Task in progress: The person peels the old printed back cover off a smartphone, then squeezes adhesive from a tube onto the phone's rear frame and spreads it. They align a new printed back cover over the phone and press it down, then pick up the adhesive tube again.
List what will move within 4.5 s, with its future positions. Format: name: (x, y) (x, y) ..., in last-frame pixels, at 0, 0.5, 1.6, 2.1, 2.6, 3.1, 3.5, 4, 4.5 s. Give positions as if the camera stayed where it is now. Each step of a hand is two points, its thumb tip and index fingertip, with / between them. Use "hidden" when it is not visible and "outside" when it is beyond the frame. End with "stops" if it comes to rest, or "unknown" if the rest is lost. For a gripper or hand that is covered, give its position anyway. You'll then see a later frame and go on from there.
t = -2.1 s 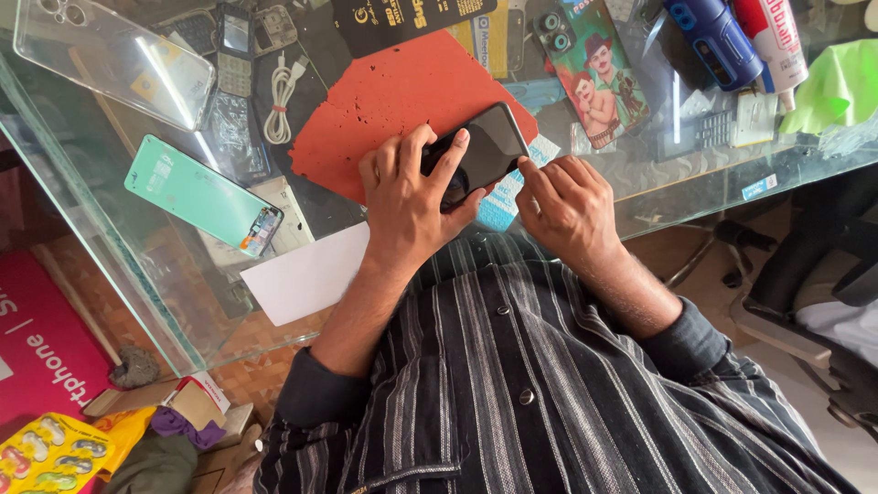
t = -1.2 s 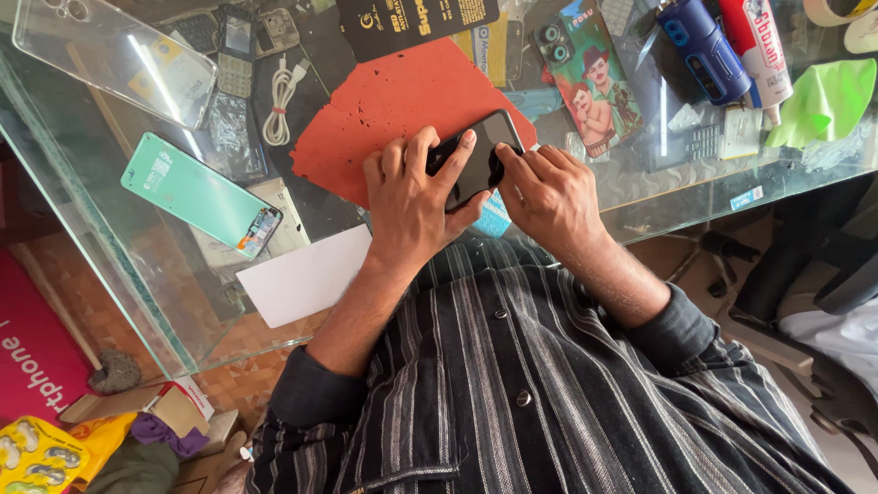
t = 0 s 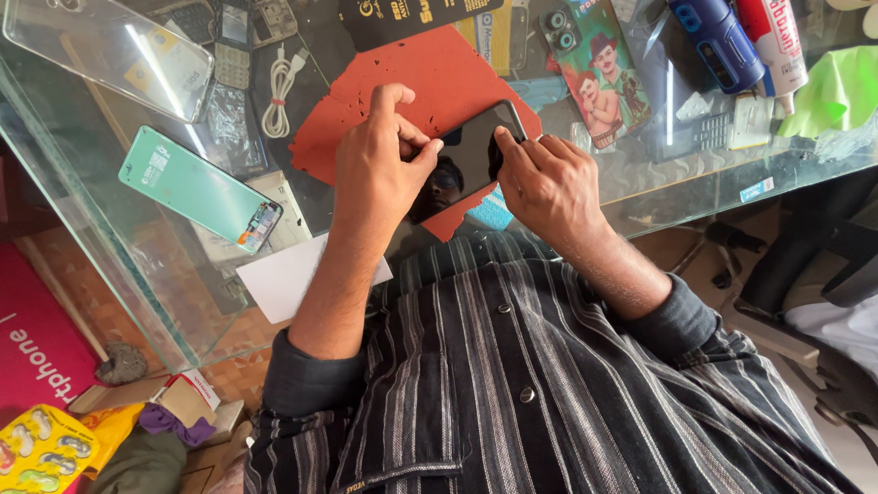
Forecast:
black smartphone: (460, 159) (460, 160) (460, 161) (459, 160) (464, 157) (443, 134) stops
left hand: (436, 143)/(407, 101) (440, 145)/(408, 97) (439, 145)/(405, 101) (439, 146)/(406, 104) (443, 169)/(418, 126) (397, 158)/(383, 117) stops
right hand: (508, 158)/(500, 128) (509, 156)/(500, 125) (518, 140)/(506, 107) (517, 147)/(507, 110) (532, 111)/(523, 63) (534, 163)/(515, 146) (533, 169)/(510, 153) (540, 172)/(512, 156) (544, 187)/(503, 163)

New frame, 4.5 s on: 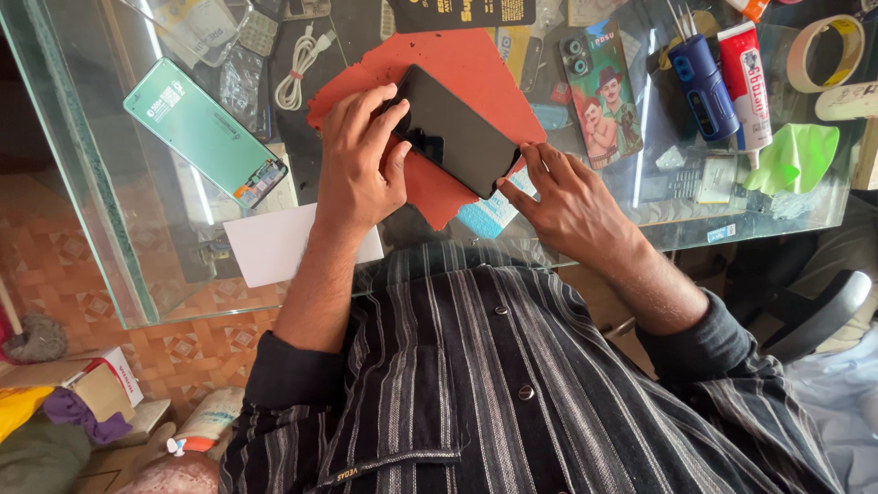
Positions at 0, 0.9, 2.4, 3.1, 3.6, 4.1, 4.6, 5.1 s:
black smartphone: (454, 132) (453, 134) (445, 136) (468, 140) (473, 149) (478, 163) (470, 170) (447, 170)
left hand: (401, 146)/(404, 106) (400, 148)/(402, 108) (390, 136)/(378, 116) (433, 157)/(433, 124) (413, 160)/(436, 138) (426, 165)/(439, 167) (441, 171)/(441, 150) (401, 135)/(421, 129)
right hand: (536, 203)/(502, 174) (537, 180)/(522, 157) (461, 196)/(492, 113) (453, 206)/(509, 148) (455, 223)/(504, 152) (451, 234)/(515, 171) (464, 240)/(506, 175) (514, 230)/(520, 163)

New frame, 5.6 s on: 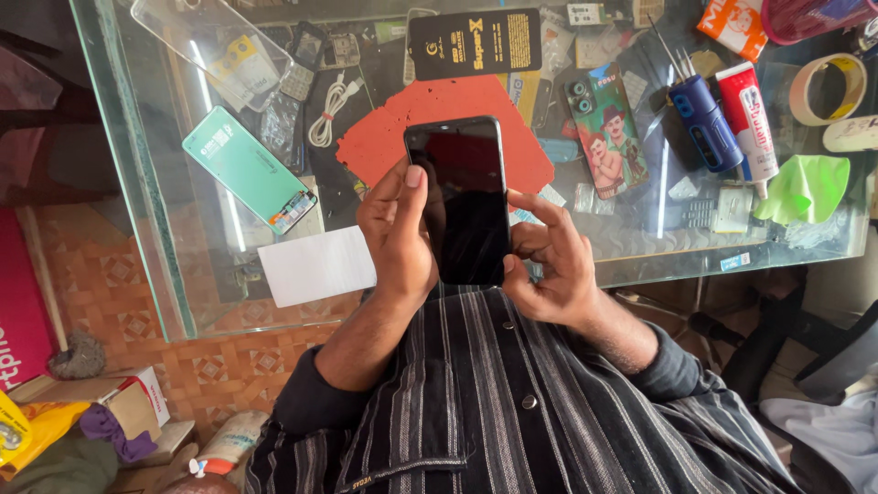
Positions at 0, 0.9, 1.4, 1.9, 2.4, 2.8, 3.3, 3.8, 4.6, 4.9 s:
black smartphone: (460, 200) (476, 188) (411, 174) (461, 153) (457, 148) (473, 162) (472, 162) (473, 166) (478, 157) (481, 157)
red and white adhesive tube: (746, 123) (746, 123) (746, 123) (746, 123) (746, 123) (746, 123) (746, 123) (746, 123) (740, 114) (769, 114)
mint green display panel: (250, 170) (250, 170) (250, 170) (250, 170) (250, 170) (250, 170) (250, 170) (272, 160) (274, 168) (274, 168)
clear phone case: (213, 45) (213, 45) (213, 45) (213, 45) (213, 45) (213, 45) (213, 45) (225, 31) stops
left hand: (416, 173)/(433, 149) (417, 172)/(431, 121) (405, 181)/(394, 140) (448, 172)/(442, 148) (438, 160)/(430, 143) (457, 169)/(462, 136) (303, 170)/(289, 149) (307, 186)/(275, 155) (453, 199)/(420, 129) (463, 214)/(433, 167)
right hand: (516, 252)/(520, 186) (521, 236)/(533, 172) (583, 171)/(615, 137) (613, 170)/(638, 147) (590, 164)/(651, 121) (499, 205)/(502, 164) (501, 200)/(483, 166) (513, 197)/(504, 168) (724, 137)/(769, 107) (748, 149)/(803, 123)

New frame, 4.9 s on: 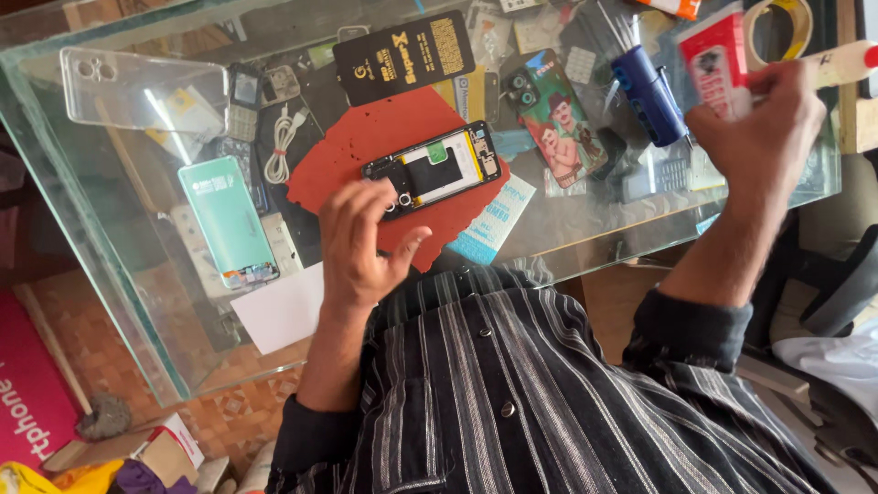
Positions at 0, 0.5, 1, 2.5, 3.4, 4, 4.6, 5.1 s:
red and white adhesive tube: (719, 71) (509, 229) (475, 247) (444, 200) (446, 221) (458, 244) (481, 241) (500, 238)
small white tube cap: hidden hidden (405, 259) (364, 218) (380, 222) (374, 223) (370, 223) (366, 226)
left hand: (432, 227)/(390, 189) (449, 256)/(433, 225) (399, 263)/(397, 249) (340, 204)/(367, 213) (358, 204)/(378, 216) (355, 204)/(366, 230) (351, 207)/(372, 216) (348, 206)/(370, 193)
right hand: (708, 106)/(758, 70) (525, 238)/(532, 206) (516, 249)/(493, 220) (474, 220)/(458, 183) (477, 235)/(463, 205) (494, 257)/(474, 229) (509, 257)/(497, 227) (521, 255)/(515, 222)

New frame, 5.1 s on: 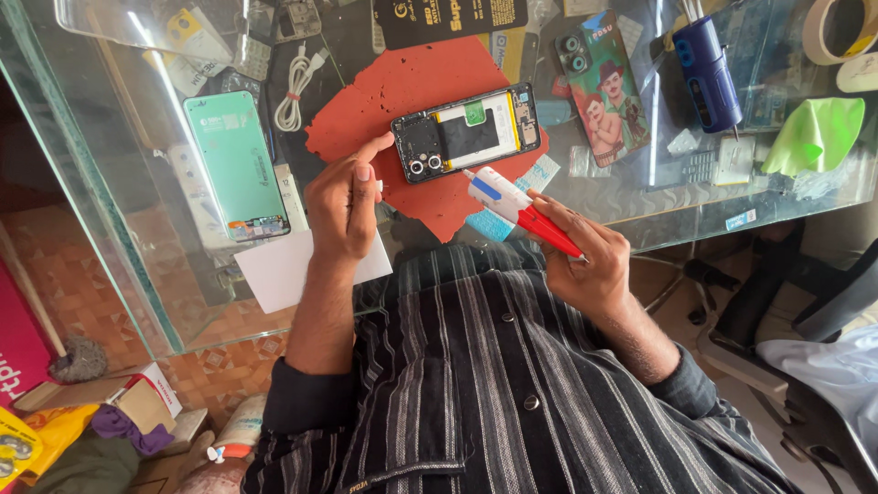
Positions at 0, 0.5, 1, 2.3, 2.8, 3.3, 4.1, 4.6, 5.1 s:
red and white adhesive tube: (525, 213) (546, 210) (570, 204) (583, 150) (496, 171) (467, 160) (506, 150) (534, 148) (556, 143)
left hand: (364, 163)/(387, 152) (360, 164)/(383, 161) (360, 162)/(382, 146) (365, 164)/(378, 191) (369, 164)/(377, 196) (375, 166)/(380, 200) (372, 165)/(377, 200) (368, 166)/(372, 200) (365, 167)/(385, 159)
right hand: (540, 233)/(539, 198) (555, 230)/(559, 196) (575, 224)/(584, 191) (589, 173)/(603, 138) (510, 198)/(518, 157) (481, 186)/(485, 146) (517, 171)/(524, 138) (537, 165)/(550, 133) (559, 159)/(572, 132)

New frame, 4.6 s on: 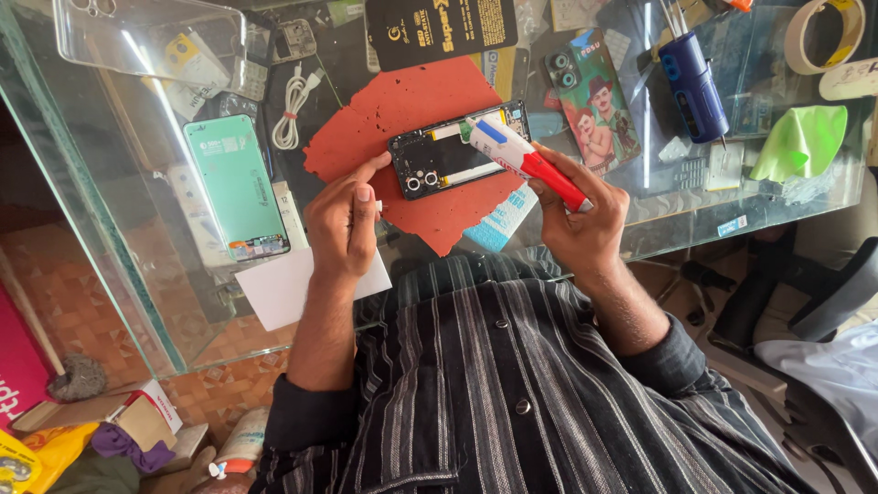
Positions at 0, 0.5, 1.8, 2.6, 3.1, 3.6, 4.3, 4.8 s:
red and white adhesive tube: (528, 162) (549, 157) (662, 127) (666, 85) stops
small white tube cap: (379, 206) (377, 206) hidden hidden (342, 177) stops
small blue screwdriver: hidden hidden hidden hidden hidden hidden (714, 73) (557, 242)
left hand: (366, 182)/(370, 215) (363, 183)/(382, 175) (368, 168)/(362, 166) (355, 176)/(351, 155) (439, 235)/(438, 226) (434, 222)/(430, 224) (426, 221)/(408, 211) (462, 259)/(426, 248)
right hand: (532, 177)/(543, 146) (553, 171)/(565, 144) (654, 155)/(659, 128) (581, 144)/(615, 101) (581, 152)/(589, 147) (593, 139)/(599, 130) (710, 91)/(725, 74) (566, 239)/(553, 215)

